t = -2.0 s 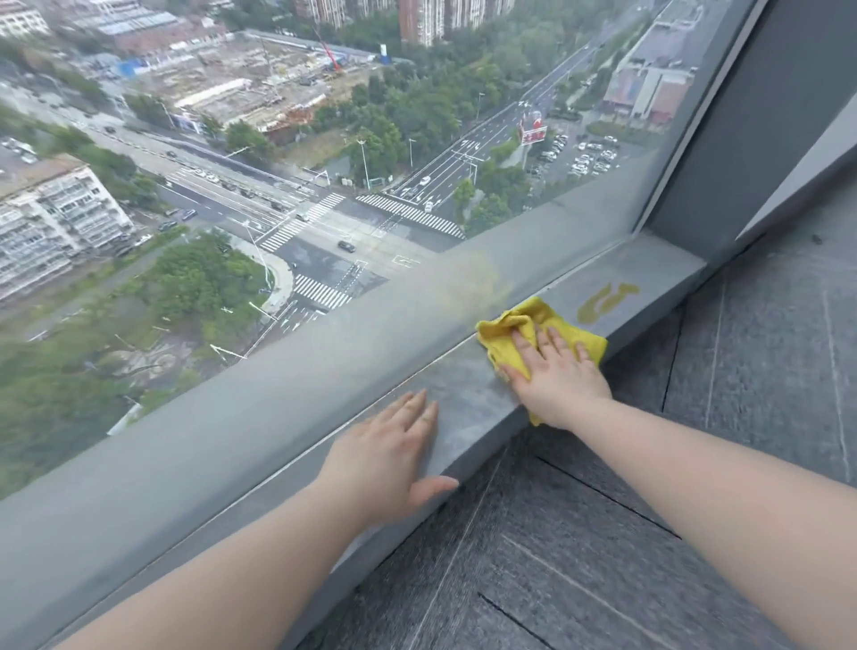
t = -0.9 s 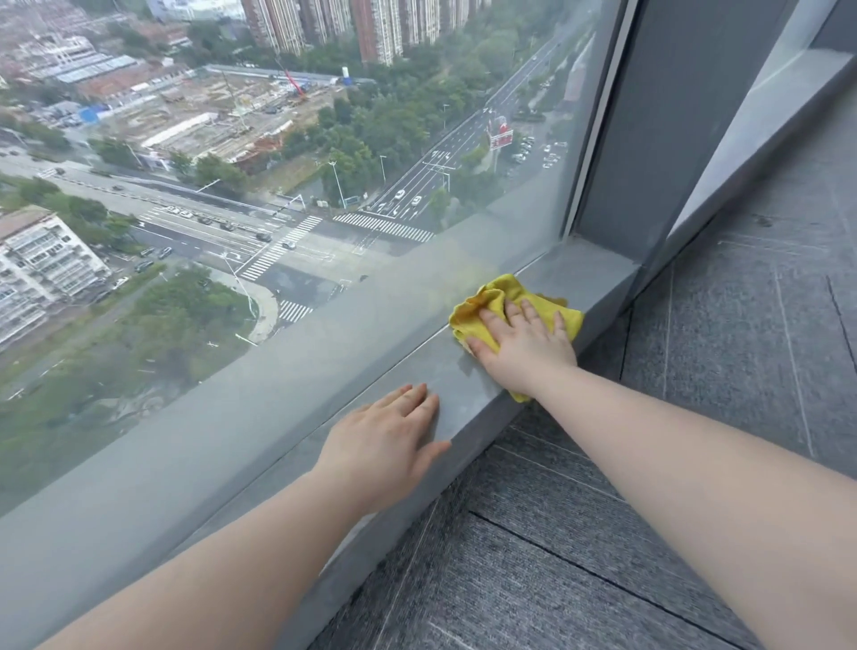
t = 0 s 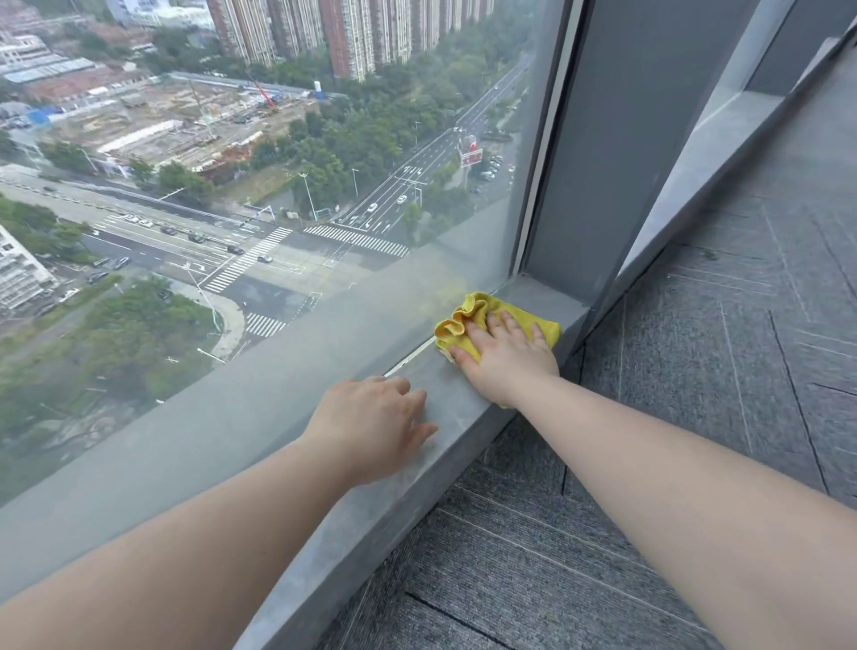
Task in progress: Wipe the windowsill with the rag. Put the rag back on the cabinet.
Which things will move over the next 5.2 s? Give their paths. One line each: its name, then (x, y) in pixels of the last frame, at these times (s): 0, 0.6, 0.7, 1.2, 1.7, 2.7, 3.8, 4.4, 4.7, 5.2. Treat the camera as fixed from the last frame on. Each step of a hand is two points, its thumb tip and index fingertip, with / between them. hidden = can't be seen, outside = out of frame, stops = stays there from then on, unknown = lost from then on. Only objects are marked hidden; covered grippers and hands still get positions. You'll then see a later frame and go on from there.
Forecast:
yellow rag: (493, 328) (540, 299) (555, 300) (579, 349) hidden hidden hidden hidden hidden hidden
left hand: (442, 419)/(417, 405) (470, 368)/(450, 369) (471, 371)/(450, 369) (413, 349)/(412, 329) unknown
right hand: (452, 342)/(465, 312) (536, 316)/(536, 301) (558, 325)/(558, 306) (610, 359)/(569, 321) unknown

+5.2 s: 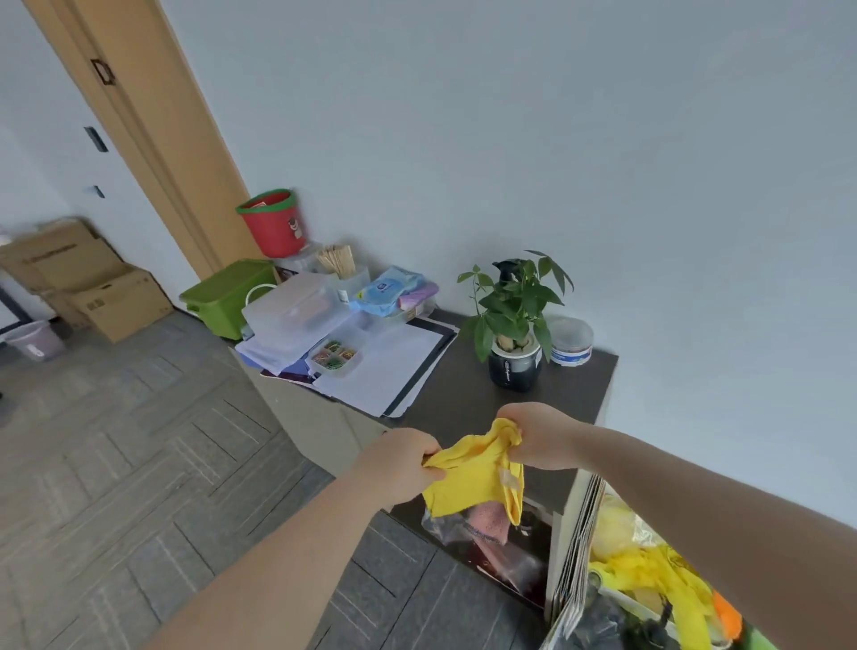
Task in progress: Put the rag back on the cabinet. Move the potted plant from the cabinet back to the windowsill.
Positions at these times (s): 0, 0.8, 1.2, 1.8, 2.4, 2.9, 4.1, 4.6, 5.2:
yellow rag: (475, 474) (485, 382) (473, 424) (467, 428) (466, 426) (466, 426) hidden hidden hidden
leafy plant in a dark pot: (516, 328) (516, 328) (516, 328) (516, 328) (517, 325) (536, 314) hidden hidden hidden
left hand: (444, 467)/(425, 477) (457, 375)/(463, 382) (439, 423)/(447, 427) (460, 401)/(464, 402) (493, 360)/(495, 357) (510, 350)/(498, 353) unknown
right hand: (499, 445)/(504, 446) (511, 382)/(504, 381) (506, 442)/(489, 440) (506, 417)/(499, 416) (514, 373)/(545, 355) (527, 357)/(540, 345) unknown

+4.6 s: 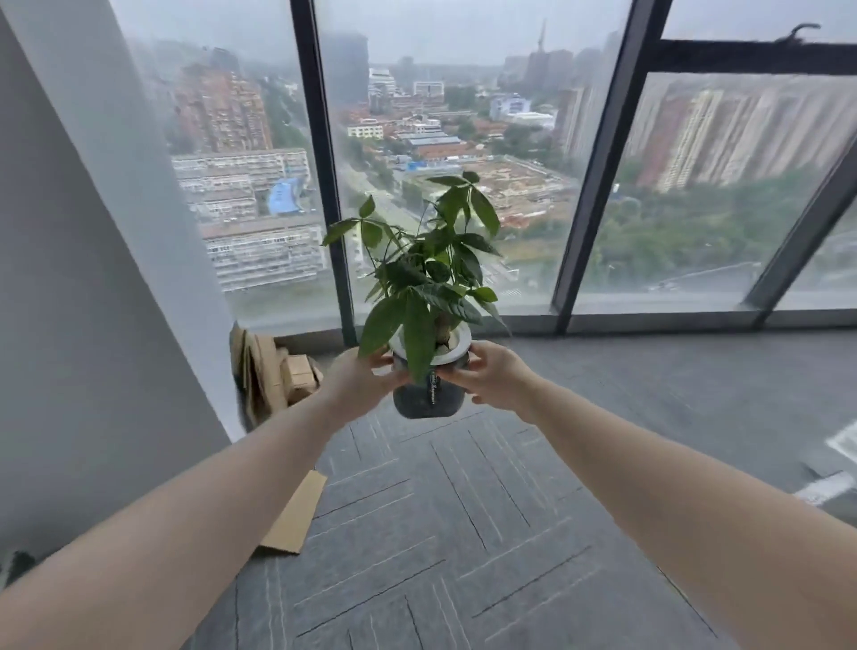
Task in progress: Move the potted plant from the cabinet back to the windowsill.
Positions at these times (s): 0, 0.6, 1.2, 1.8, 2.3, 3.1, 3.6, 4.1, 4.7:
leafy plant in a dark pot: (427, 306) (531, 225) (538, 193) (526, 192) (512, 225) (506, 276) (506, 281) stops
left hand: (417, 365)/(409, 353) (523, 261)/(511, 260) (530, 226)/(524, 226) (517, 218)/(511, 220) (505, 248)/(501, 251) (499, 294)/(496, 296) (498, 301)/(496, 301) (497, 305)/(496, 301) (491, 305)/(492, 300)
right hand: (437, 372)/(446, 361) (528, 265)/(530, 268) (538, 222)/(539, 224) (525, 215)/(525, 216) (511, 247)/(512, 248) (506, 293)/(507, 293) (506, 299)/(507, 299) (507, 300)/(508, 298) (509, 305)/(516, 305)

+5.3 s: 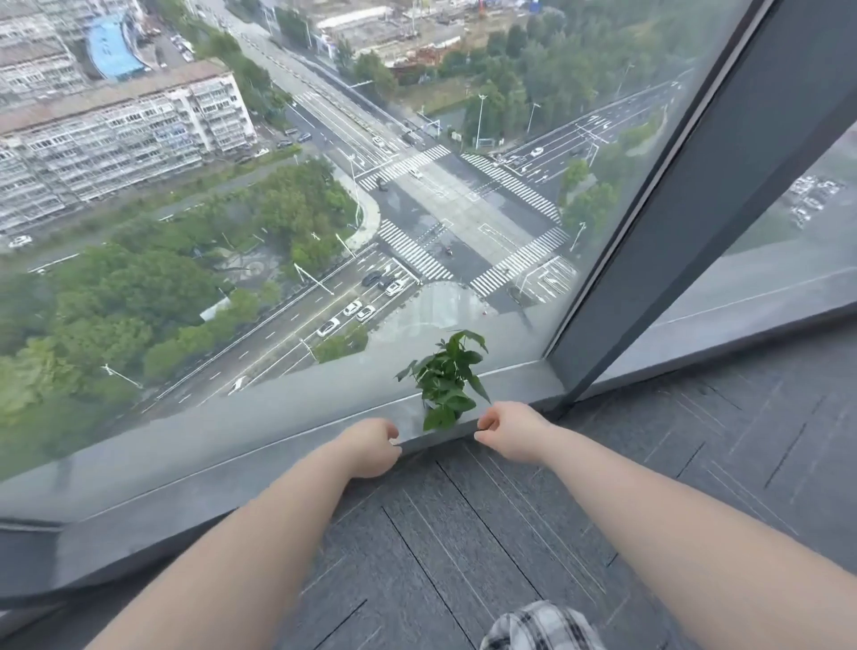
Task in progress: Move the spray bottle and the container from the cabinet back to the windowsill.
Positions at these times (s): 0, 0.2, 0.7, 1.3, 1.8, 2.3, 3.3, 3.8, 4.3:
left hand: (395, 445)/(393, 431) (382, 409)/(377, 396) unknown
right hand: (475, 430)/(481, 426) (484, 400)/(487, 397) unknown

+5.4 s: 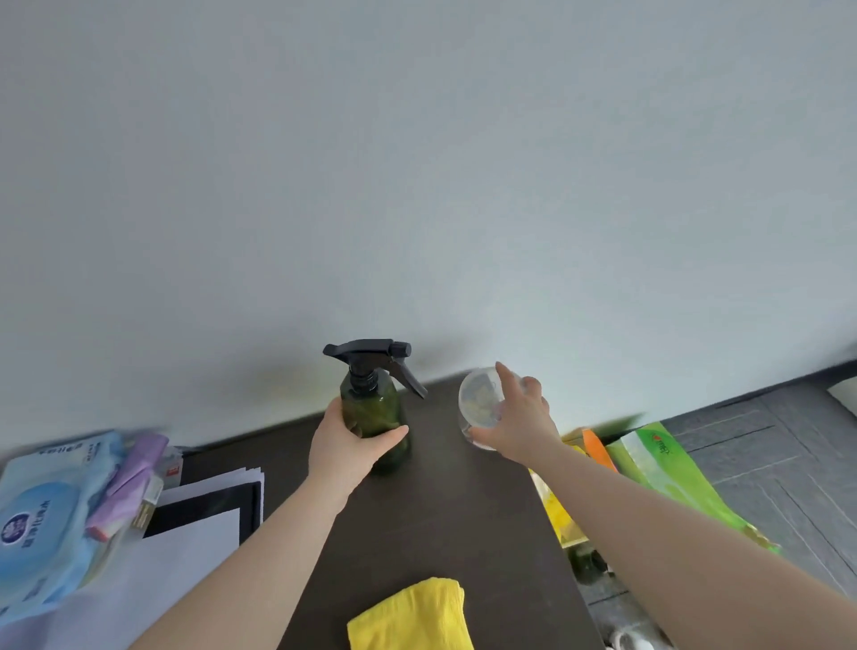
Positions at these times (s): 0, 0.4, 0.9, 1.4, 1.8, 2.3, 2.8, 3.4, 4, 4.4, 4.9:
green spray bottle with black trigger: (372, 405) (642, 393) outside outside hidden hidden hidden hidden hidden hidden outside
round clear plastic container: (485, 406) (739, 413) outside hidden hidden hidden hidden hidden hidden hidden outside
left hand: (406, 426)/(366, 396) (684, 430)/(621, 371) outside unknown
right hand: (469, 428)/(500, 361) (740, 447)/(762, 373) outside unknown

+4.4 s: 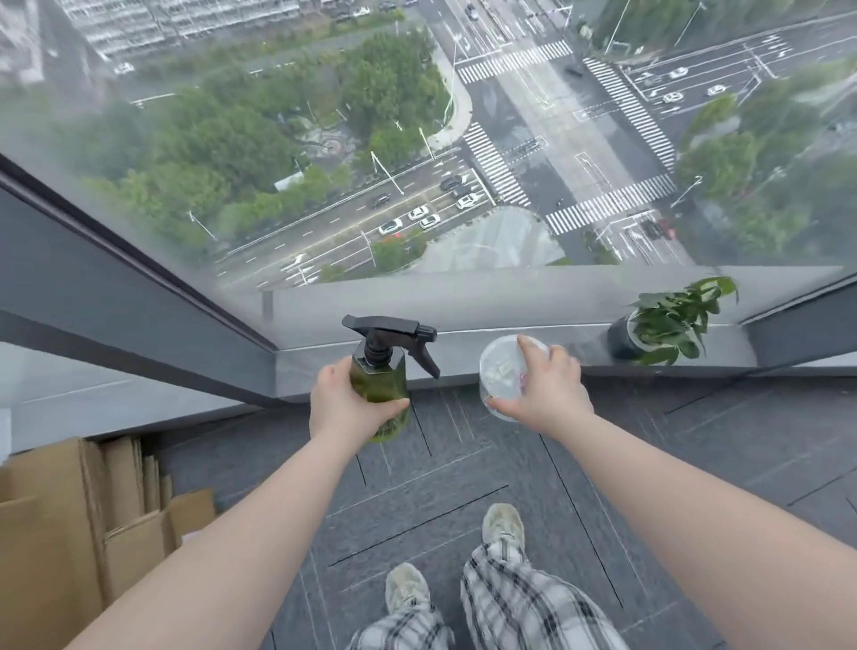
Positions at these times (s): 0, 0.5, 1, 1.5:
green spray bottle with black trigger: (380, 378) (404, 353) stops
round clear plastic container: (512, 375) (489, 356) (484, 346) (481, 348)
left hand: (409, 400)/(371, 378) (426, 365)/(401, 352) (424, 360)/(403, 345) (415, 359)/(396, 345)
right hand: (489, 397)/(523, 335) (474, 371)/(498, 327) (472, 362)/(491, 322) (469, 365)/(485, 325)

